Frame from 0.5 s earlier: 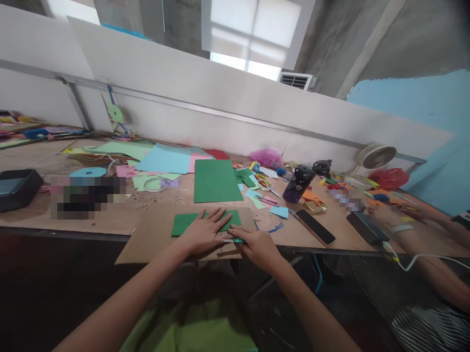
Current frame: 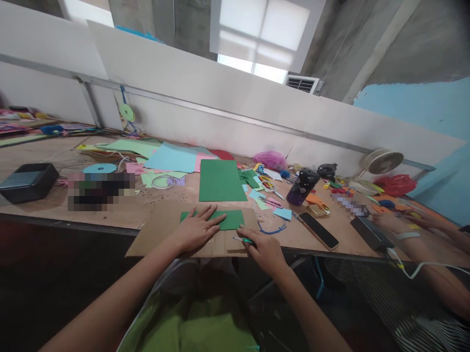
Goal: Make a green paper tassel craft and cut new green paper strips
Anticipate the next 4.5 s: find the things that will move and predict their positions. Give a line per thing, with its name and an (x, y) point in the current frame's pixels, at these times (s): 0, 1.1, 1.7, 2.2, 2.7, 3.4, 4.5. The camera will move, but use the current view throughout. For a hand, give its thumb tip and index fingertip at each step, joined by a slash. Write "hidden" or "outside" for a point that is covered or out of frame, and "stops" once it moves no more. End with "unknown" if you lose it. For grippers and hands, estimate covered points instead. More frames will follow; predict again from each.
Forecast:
green-handled craft knife: (246, 241) (267, 236) (263, 230) (260, 230) (260, 229) (259, 230) (256, 231)
left hand: (219, 227)/(225, 216) (216, 229)/(222, 213) (235, 233)/(239, 217) (236, 234)/(238, 214) (236, 233)/(237, 214) (236, 235)/(241, 219) (236, 236)/(241, 221)
right hand: (246, 242)/(236, 230) (261, 237)/(258, 229) (272, 237)/(262, 228) (267, 235)/(257, 228) (268, 233)/(258, 228) (266, 234)/(256, 229) (262, 232)/(254, 229)

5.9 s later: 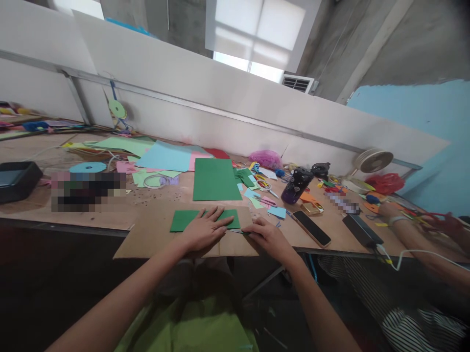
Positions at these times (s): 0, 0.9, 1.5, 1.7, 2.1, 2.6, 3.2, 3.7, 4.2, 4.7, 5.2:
green-handled craft knife: (242, 232) (254, 228) (253, 228) (253, 227) (244, 230) (238, 231) (235, 231) (235, 231) (230, 232) (226, 232) (220, 232)
right hand: (252, 234)/(243, 231) (260, 231)/(252, 226) (261, 231)/(253, 227) (259, 231)/(251, 226) (252, 232)/(243, 228) (246, 233)/(238, 230) (243, 233)/(236, 231) (243, 233)/(236, 231) (240, 233)/(233, 232) (234, 234)/(226, 232) (229, 234)/(222, 232)

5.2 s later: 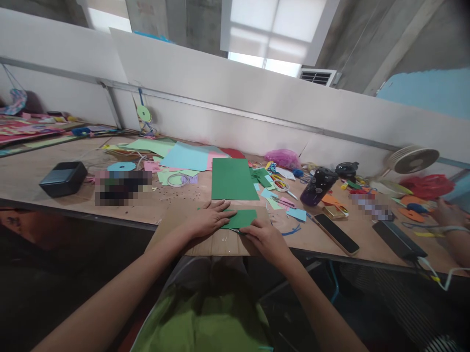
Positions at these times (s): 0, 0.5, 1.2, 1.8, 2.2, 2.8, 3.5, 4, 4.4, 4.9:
green-handled craft knife: (239, 232) (231, 233) (219, 233) (211, 233) (204, 234) (233, 241) (234, 240) (228, 246) (225, 239) (238, 234)
folded green paper: (226, 219) (227, 220) (227, 221) (226, 221) (226, 222) (229, 220) (225, 207) (226, 211) (217, 194) (209, 220)
green paper strip: hidden hidden hidden hidden hidden hidden (196, 170) (198, 189) stops
right hand: (248, 234)/(241, 232) (239, 234)/(232, 232) (227, 235)/(221, 233) (220, 236)/(214, 234) (210, 237)/(204, 236) (243, 243)/(234, 239) (243, 243)/(234, 241) (238, 249)/(230, 244) (237, 244)/(227, 238) (245, 236)/(240, 235)

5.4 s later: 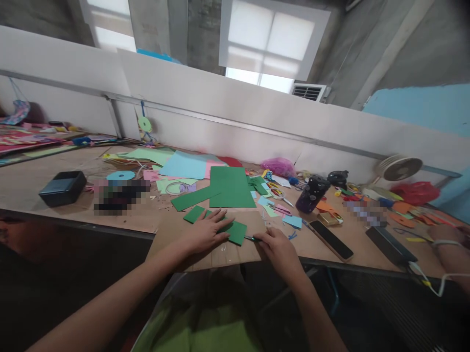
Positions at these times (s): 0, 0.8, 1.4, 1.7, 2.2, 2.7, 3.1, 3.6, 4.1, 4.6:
green-handled craft knife: (254, 239) (257, 231) (253, 238) (253, 239) (247, 238) (244, 238) (243, 238) (234, 236) (235, 236) (227, 234)
right hand: (263, 241)/(254, 237) (263, 234)/(255, 230) (261, 240)/(253, 237) (260, 241)/(252, 239) (256, 241)/(248, 238) (251, 241)/(244, 238) (250, 241)/(244, 238) (243, 240)/(237, 237) (242, 238)/(236, 236) (233, 237)/(228, 235)

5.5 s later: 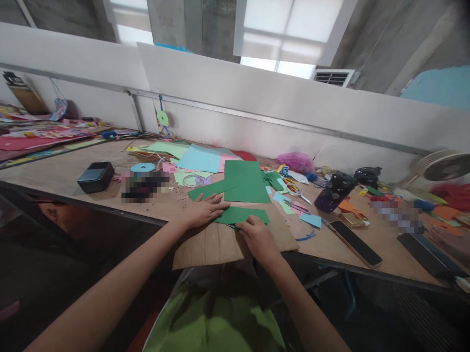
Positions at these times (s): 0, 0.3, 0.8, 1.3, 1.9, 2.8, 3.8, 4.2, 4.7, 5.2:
green-handled craft knife: (235, 227) (230, 227) (224, 226) (210, 227) (230, 241) (232, 242) (234, 231) (249, 228) (276, 248) (235, 264)
folded green paper: (238, 215) (238, 217) (234, 216) (236, 218) (239, 216) (239, 216) (234, 196) (213, 215) (233, 218) (235, 216)
green paper strip: hidden hidden hidden hidden (240, 212) (228, 193) (219, 195) (215, 196) stops
left hand: (223, 213)/(231, 205) (222, 214)/(229, 205) (217, 213)/(225, 206) (216, 214)/(225, 207) (223, 208)/(221, 204) (212, 194)/(212, 185) (221, 197)/(218, 197) (216, 204)/(208, 212) (222, 228)/(232, 220) (229, 219)/(233, 218)
right hand: (242, 230)/(237, 228) (236, 229)/(232, 228) (229, 228)/(225, 227) (216, 229)/(212, 229) (241, 244)/(231, 241) (244, 247)/(232, 242) (242, 235)/(234, 231) (258, 233)/(250, 228) (281, 254)/(272, 246) (244, 268)/(234, 262)

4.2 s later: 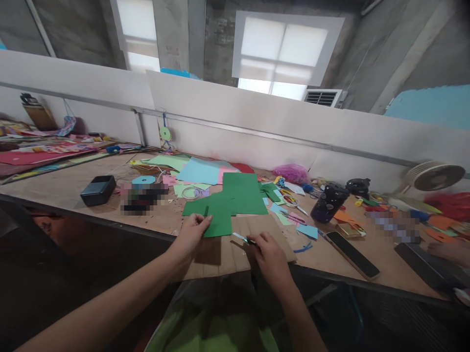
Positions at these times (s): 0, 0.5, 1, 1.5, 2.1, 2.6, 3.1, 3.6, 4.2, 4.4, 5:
green-handled craft knife: (246, 240) (272, 259) (232, 277) (221, 278) (277, 238) (269, 235) (270, 235) (266, 240) (264, 251) stops
folded green paper: (211, 226) (230, 229) (232, 227) (234, 228) (227, 230) (228, 230) (229, 229) (229, 230) (228, 230) (228, 230) hidden
left hand: (214, 215)/(206, 224) (220, 240)/(229, 231) (227, 230)/(231, 230) (230, 240)/(234, 231) (242, 244)/(245, 225) (243, 244)/(244, 224) (243, 244)/(245, 224) (243, 243)/(247, 229) stops
right hand: (255, 245)/(247, 240) (277, 265)/(268, 258) (242, 281)/(231, 275) (235, 287)/(225, 277) (285, 243)/(278, 236) (277, 238)/(271, 235) (278, 239)/(271, 236) (275, 243)/(268, 241) (274, 253)/(266, 251) (274, 255)/(266, 251) (270, 254)/(262, 251)

